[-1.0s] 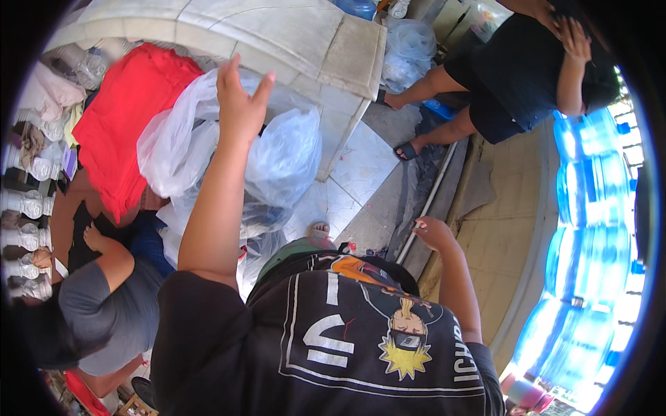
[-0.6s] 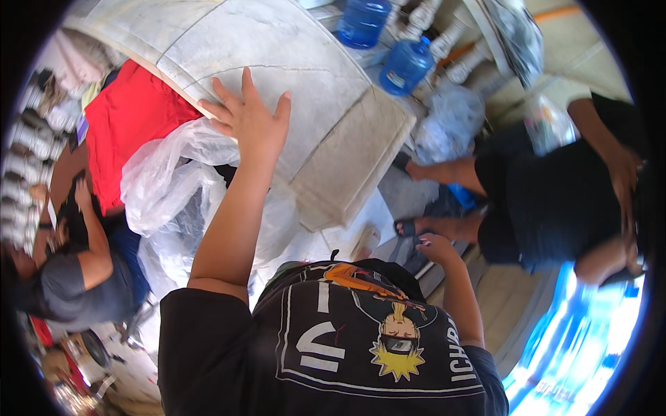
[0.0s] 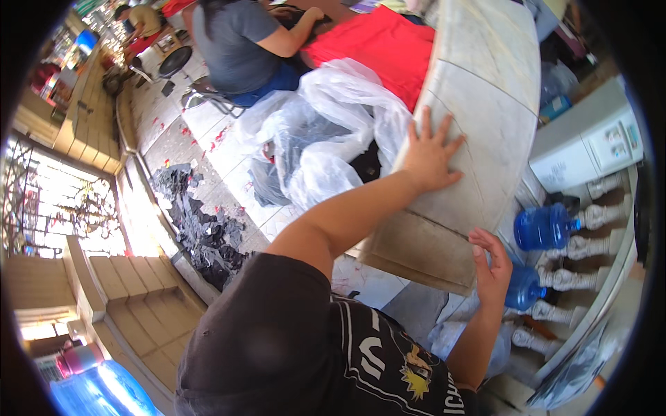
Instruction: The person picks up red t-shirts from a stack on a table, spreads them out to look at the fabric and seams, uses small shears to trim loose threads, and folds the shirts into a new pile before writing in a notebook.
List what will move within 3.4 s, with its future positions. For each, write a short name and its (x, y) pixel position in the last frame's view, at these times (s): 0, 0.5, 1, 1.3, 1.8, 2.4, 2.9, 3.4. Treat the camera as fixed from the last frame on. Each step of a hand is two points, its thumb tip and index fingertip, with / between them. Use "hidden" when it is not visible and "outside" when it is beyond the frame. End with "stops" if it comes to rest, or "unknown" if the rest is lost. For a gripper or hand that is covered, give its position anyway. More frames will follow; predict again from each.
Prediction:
left hand: (460, 176)/(462, 139) (188, 209)/(188, 214) (134, 166)/(135, 168) (127, 224)/(130, 230) (109, 146)/(109, 149) (104, 129)/(104, 132) (126, 69)/(128, 69) (162, 14)/(164, 14)
right hand: (474, 248)/(478, 230) (212, 158)/(211, 145) (160, 115)/(162, 111) (139, 102)/(140, 100) (128, 81)/(130, 78) (142, 62)/(146, 60) (154, 51)/(158, 51) (170, 30)/(176, 28)

